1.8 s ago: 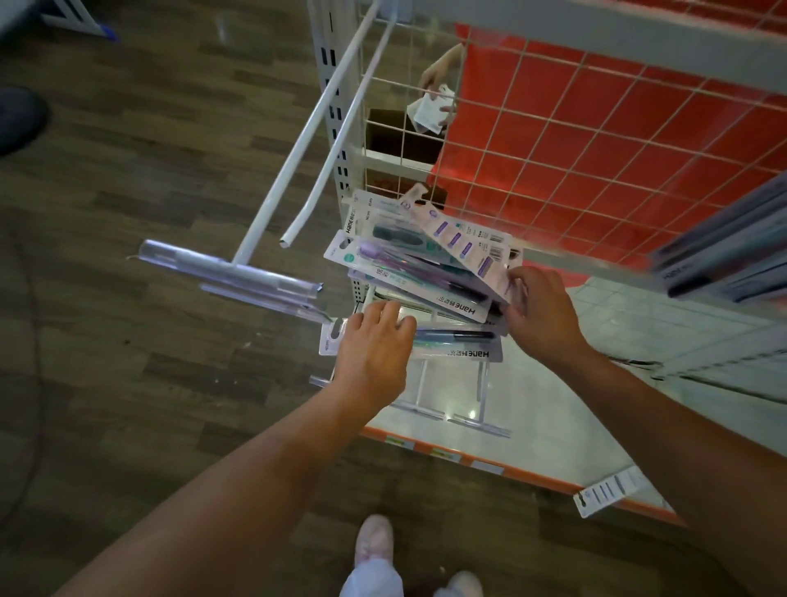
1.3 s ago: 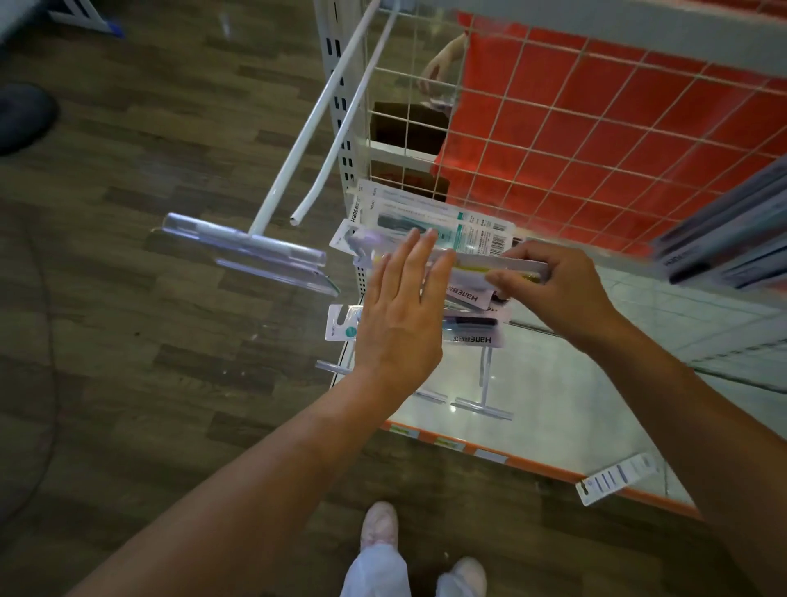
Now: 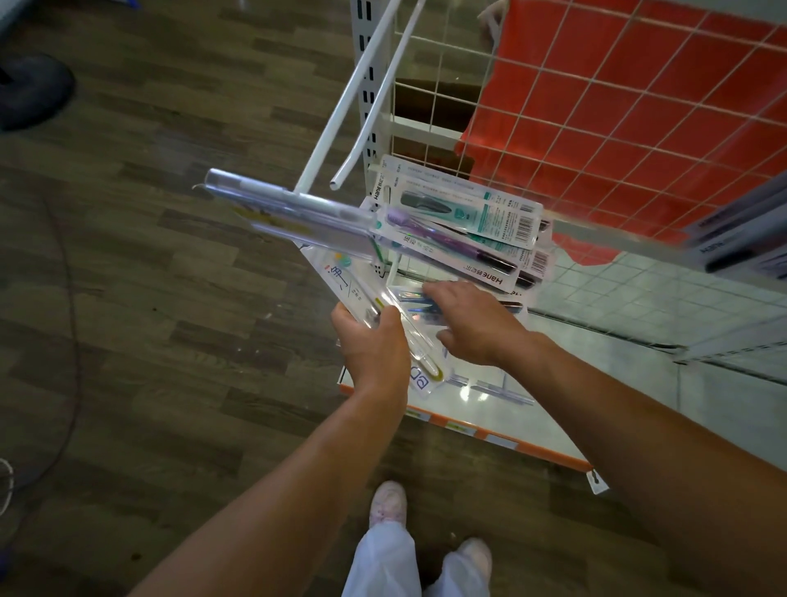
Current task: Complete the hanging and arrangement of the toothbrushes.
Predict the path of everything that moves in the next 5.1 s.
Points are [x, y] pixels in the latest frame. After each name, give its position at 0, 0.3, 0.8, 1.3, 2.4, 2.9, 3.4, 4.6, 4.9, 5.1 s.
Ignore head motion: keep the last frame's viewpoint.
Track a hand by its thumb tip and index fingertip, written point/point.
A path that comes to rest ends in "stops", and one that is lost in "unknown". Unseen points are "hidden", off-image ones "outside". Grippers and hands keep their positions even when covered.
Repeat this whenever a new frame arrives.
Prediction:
yellow-bristled white toothbrush pack: [375, 308] [383, 319] [485, 320] [562, 194] hidden hidden hidden hidden hidden hidden
blue toothbrush pack: [424, 308] [431, 305] [542, 318] [751, 176] hidden hidden hidden hidden hidden hidden
left hand: [390, 307]/[361, 296] [399, 316]/[371, 303] [517, 329]/[500, 314] [649, 250]/[586, 198] unknown
right hand: [435, 327]/[420, 280] [436, 323]/[432, 282] [535, 307]/[543, 276] [739, 212]/outside unknown

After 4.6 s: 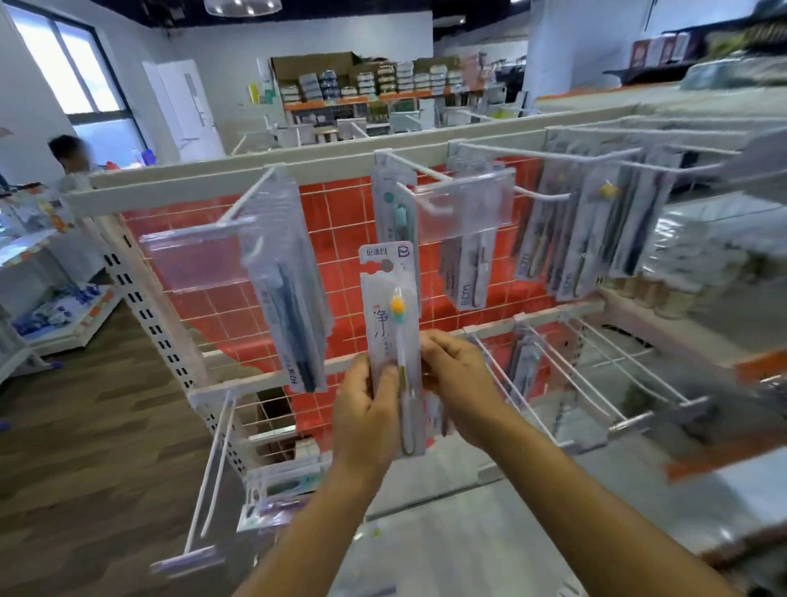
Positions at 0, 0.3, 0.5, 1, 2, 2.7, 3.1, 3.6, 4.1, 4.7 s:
yellow-bristled white toothbrush pack: [395, 348] [466, 333] [502, 320] [562, 325] [659, 277] [675, 254] [654, 256] [596, 233] [579, 233] [595, 236]
left hand: [391, 355]/[404, 354] [467, 331]/[480, 329] [507, 324]/[510, 315] [566, 329]/[572, 324] [653, 279]/[656, 277] [656, 270]/[658, 271] [638, 272]/[642, 272] [598, 287]/[612, 281] [568, 312]/[573, 309] [525, 364]/[534, 362]
right hand: [414, 337]/[392, 346] [489, 315]/[466, 321] [531, 307]/[503, 315] [584, 321]/[562, 320] [686, 268]/[681, 265] [698, 254]/[696, 251] [675, 250]/[675, 249] [611, 231]/[604, 238] [601, 252]/[578, 275] [548, 355]/[550, 368]

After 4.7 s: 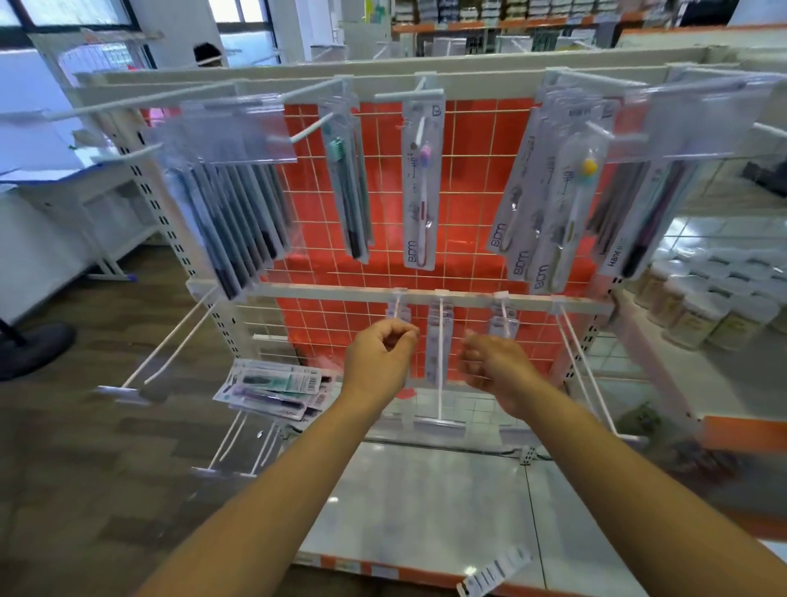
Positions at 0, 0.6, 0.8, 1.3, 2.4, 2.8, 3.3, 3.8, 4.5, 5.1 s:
green toothbrush pack: [277, 379] [277, 379] [277, 379] [277, 379] [279, 378] [283, 379] [281, 396] [277, 386] [295, 381] [273, 399]
purple toothbrush pack: [262, 401] [262, 401] [262, 401] [262, 401] [269, 400] [275, 403] [269, 424] [264, 430] [266, 430] [253, 411]
left hand: [409, 329]/[421, 330] [298, 364]/[308, 359] [276, 379]/[285, 373] [248, 440]/[246, 419] [248, 425]/[256, 399] [253, 421]/[265, 391] [255, 429]/[261, 410] [249, 437]/[254, 421] [258, 435]/[259, 441] [241, 417]/[249, 412]
right hand: [463, 332]/[459, 345] [318, 356]/[315, 367] [279, 375]/[284, 379] [271, 441]/[279, 425] [286, 389]/[289, 376] [281, 393]/[287, 375] [284, 412]/[286, 390] [284, 405]/[284, 393] [284, 404]/[285, 399] [263, 421]/[262, 411]

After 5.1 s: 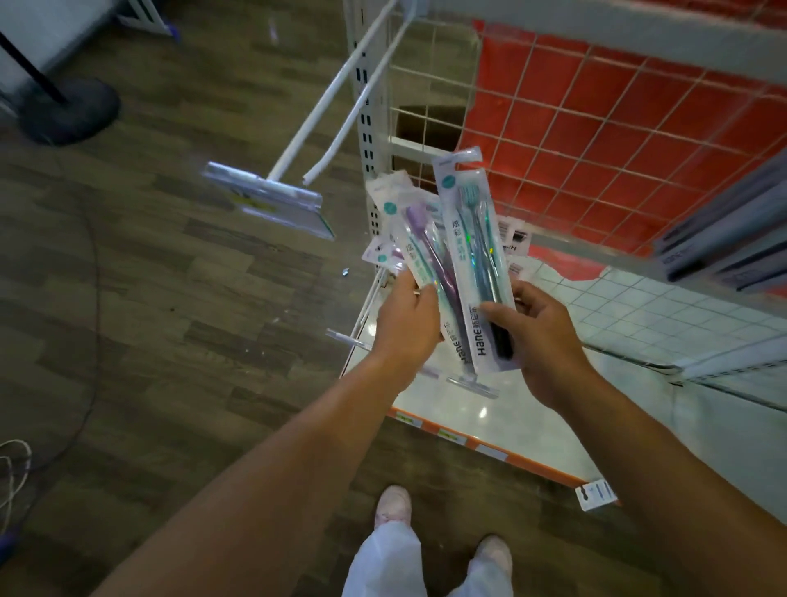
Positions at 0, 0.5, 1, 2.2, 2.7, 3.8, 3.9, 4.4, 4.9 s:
green toothbrush pack: [477, 261] [615, 222] outside hidden hidden hidden hidden hidden hidden
purple toothbrush pack: [430, 271] [529, 228] outside hidden hidden hidden hidden hidden hidden
left hand: [435, 284]/[446, 277] [523, 233]/[552, 234] outside unknown
right hand: [480, 301]/[481, 284] [594, 277]/[593, 258] outside unknown

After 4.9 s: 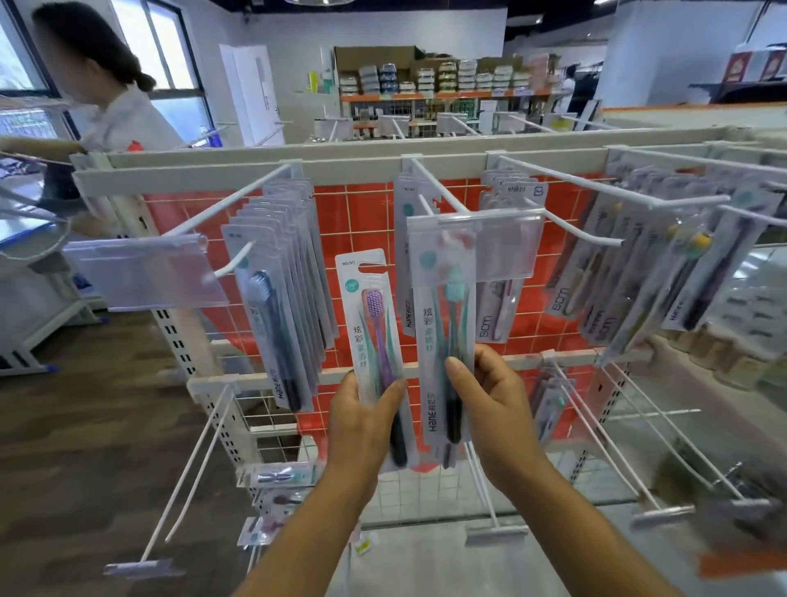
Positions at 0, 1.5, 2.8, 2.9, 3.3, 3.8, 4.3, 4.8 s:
green toothbrush pack: [444, 330] [422, 272] stops
purple toothbrush pack: [376, 357] [488, 348] [742, 407] [766, 412] outside outside outside [728, 250]
left hand: [399, 372]/[387, 363] [480, 355]/[500, 362] [699, 433]/[709, 430] [724, 434]/[728, 432] outside outside outside [728, 368]/[754, 361]
right hand: [448, 356]/[435, 355] [511, 351]/[491, 357] [743, 411]/[733, 396] [765, 412]/[758, 399] outside outside outside [730, 252]/[714, 267]

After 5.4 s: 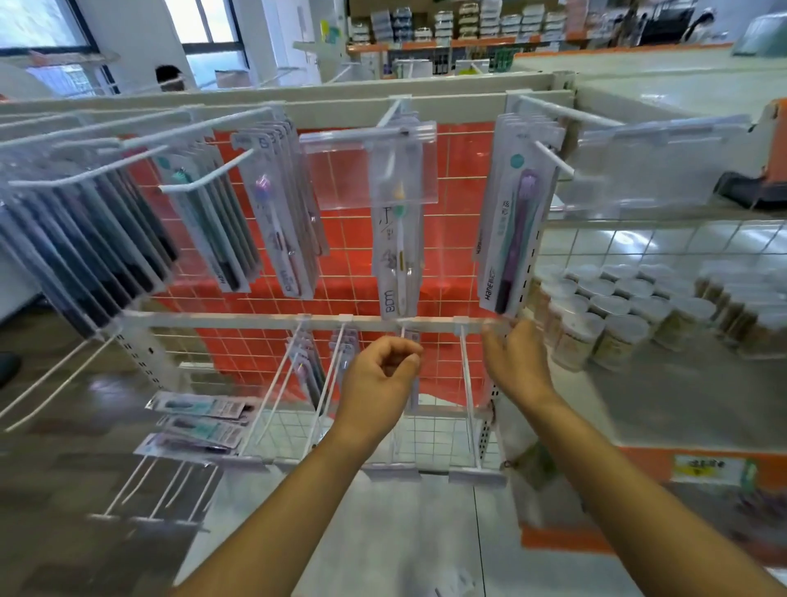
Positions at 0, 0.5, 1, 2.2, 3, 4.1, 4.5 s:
pink toothbrush pack: [184, 449] [184, 449] [184, 449] [184, 449] [174, 451] [152, 461] [149, 451]
pink toothbrush pack: [200, 430] [200, 430] [200, 430] [200, 430] [195, 437] [168, 443] [174, 440]
left hand: [413, 354]/[424, 349] [315, 389]/[326, 382] [155, 449]/[168, 425] [156, 485]/[150, 466] [171, 456]/[176, 441] [139, 461]/[136, 450] [132, 454]/[128, 436]
right hand: [480, 321]/[490, 333] [363, 377]/[375, 378] [182, 434]/[199, 415] [187, 474]/[201, 447] [182, 468]/[194, 440] [153, 461]/[143, 456] [146, 456]/[145, 444]

